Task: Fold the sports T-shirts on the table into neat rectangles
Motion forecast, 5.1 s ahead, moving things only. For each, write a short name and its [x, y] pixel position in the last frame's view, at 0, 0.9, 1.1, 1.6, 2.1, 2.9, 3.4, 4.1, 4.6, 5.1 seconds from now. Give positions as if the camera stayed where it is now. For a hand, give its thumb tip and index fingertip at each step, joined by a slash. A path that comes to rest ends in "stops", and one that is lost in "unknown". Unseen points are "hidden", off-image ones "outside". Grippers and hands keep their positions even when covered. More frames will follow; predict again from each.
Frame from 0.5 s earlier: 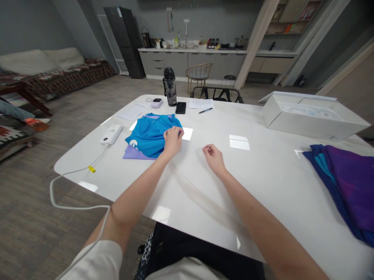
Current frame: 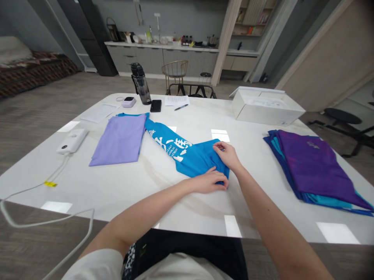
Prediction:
blue sports T-shirt with white logos: [188, 154] [203, 163] [203, 166] [204, 178] [194, 170] [192, 168] [196, 153] [197, 153] [198, 153] [201, 157]
left hand: [227, 189]/[227, 193] [212, 137]/[211, 132] [213, 136]/[211, 131] [206, 133]/[206, 135] [183, 128]/[183, 122] [171, 119]/[173, 121] [158, 127]/[156, 116] [151, 118]/[151, 120] [176, 130]/[179, 127] [190, 149]/[189, 133]
right hand: [214, 146]/[213, 146] [207, 179]/[214, 180] [209, 191]/[218, 193] [210, 165]/[215, 173] [206, 165]/[202, 164] [200, 142]/[203, 144] [223, 141]/[225, 137] [240, 130]/[239, 134] [224, 133]/[223, 131] [218, 141]/[229, 131]

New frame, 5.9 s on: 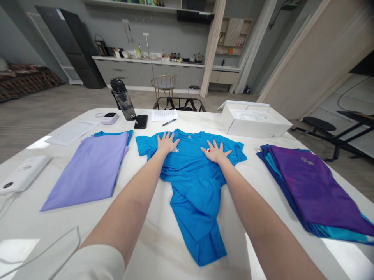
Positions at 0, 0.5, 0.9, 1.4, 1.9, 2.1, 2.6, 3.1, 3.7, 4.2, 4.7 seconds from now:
blue sports T-shirt with white logos: [193, 176] [193, 173] [194, 170] [194, 170] [193, 172] [194, 174] [191, 179] [187, 187] [189, 195] [189, 201] [193, 198]
left hand: [179, 139]/[175, 133] [181, 140]/[176, 135] [184, 141]/[184, 134] [191, 165]/[189, 154] [188, 157]/[187, 150] [186, 158]/[188, 156] [184, 215]/[193, 216] [134, 249]/[143, 248] outside/[141, 277] [171, 263]/[176, 232] [194, 191]/[190, 174]
right hand: [202, 147]/[208, 141] [201, 142]/[207, 137] [202, 141]/[207, 136] [203, 142]/[209, 138] [201, 178]/[207, 175] [205, 186]/[206, 184] [200, 209]/[202, 204] [217, 231]/[214, 222] [247, 268]/[244, 263] [241, 259]/[242, 249] [205, 193]/[205, 179]

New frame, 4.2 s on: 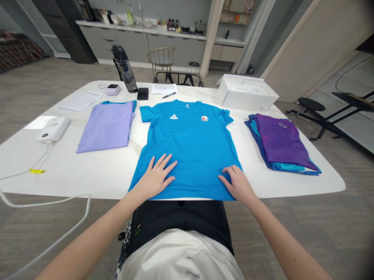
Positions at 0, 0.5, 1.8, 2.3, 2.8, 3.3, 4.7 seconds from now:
left hand: [175, 178]/[178, 164] [191, 143]/[188, 133] [166, 111]/[170, 108] [175, 106]/[168, 103] [182, 112]/[182, 108] stops
right hand: [220, 177]/[222, 175] [199, 144]/[199, 137] [200, 110]/[203, 108] [207, 108]/[214, 106] [205, 108]/[209, 105] [204, 103]/[207, 104] [232, 116]/[235, 115]

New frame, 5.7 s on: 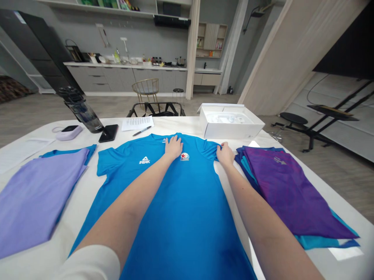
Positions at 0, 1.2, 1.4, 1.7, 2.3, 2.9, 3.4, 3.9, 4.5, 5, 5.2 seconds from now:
blue sports T-shirt with white logos: [169, 196] [174, 196] [173, 194] [169, 192] [155, 196] [154, 195] [148, 194] [149, 195] [149, 210] [144, 227] [143, 225]
left hand: [183, 143]/[182, 139] [188, 135]/[189, 136] [188, 136]/[189, 136] [185, 134]/[186, 134] [163, 136]/[164, 134] [153, 159]/[146, 159] [140, 140]/[138, 142] [144, 154]/[147, 148] [151, 169]/[157, 161] [159, 192]/[168, 186] [166, 204]/[173, 200]
right hand: [220, 146]/[221, 146] [220, 145]/[219, 147] [220, 144]/[220, 148] [214, 140]/[217, 148] [155, 148]/[155, 152] [177, 137]/[177, 136] [180, 127]/[180, 128] [172, 135]/[173, 132] [163, 169]/[164, 162] [181, 218]/[183, 207] [198, 235]/[200, 225]

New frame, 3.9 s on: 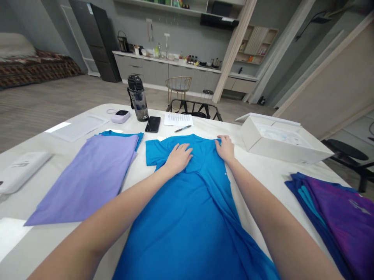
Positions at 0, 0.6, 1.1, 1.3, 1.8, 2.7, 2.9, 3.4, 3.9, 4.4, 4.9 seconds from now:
blue sports T-shirt with white logos: [187, 198] [191, 216] [191, 235] [192, 234] [197, 228] [190, 251] [194, 256] [190, 246] [191, 244] [180, 219] [182, 196]
left hand: [191, 155]/[192, 149] [198, 173]/[202, 166] [209, 202]/[216, 197] [220, 219]/[223, 216] [236, 240]/[237, 235] [207, 276]/[218, 270] outside outside outside/[215, 260] [158, 152]/[160, 148] [151, 145]/[149, 145]
right hand: [216, 141]/[217, 138] [210, 177]/[208, 168] [236, 241]/[235, 228] [256, 269]/[256, 257] outside outside outside outside outside [188, 162]/[186, 163] [174, 138]/[173, 134]

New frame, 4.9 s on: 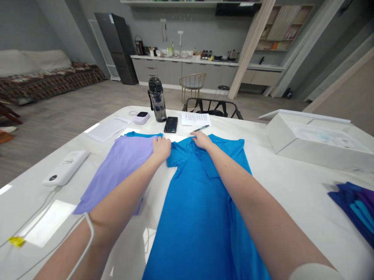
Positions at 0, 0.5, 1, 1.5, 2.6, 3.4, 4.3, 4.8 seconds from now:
blue sports T-shirt with white logos: [202, 198] [205, 199] [227, 203] [228, 206] [226, 215] [232, 240] [239, 262] [245, 275]
left hand: [170, 145]/[168, 145] [181, 145]/[174, 149] [247, 175]/[239, 168] [240, 177]/[236, 179] [243, 192]/[244, 182] [210, 216]/[206, 208] outside outside
right hand: [193, 138]/[191, 135] [203, 133]/[202, 133] [228, 141]/[227, 141] [227, 149]/[228, 149] [244, 157]/[243, 153] [222, 199]/[216, 192] [228, 233]/[220, 225] [241, 262]/[229, 255]

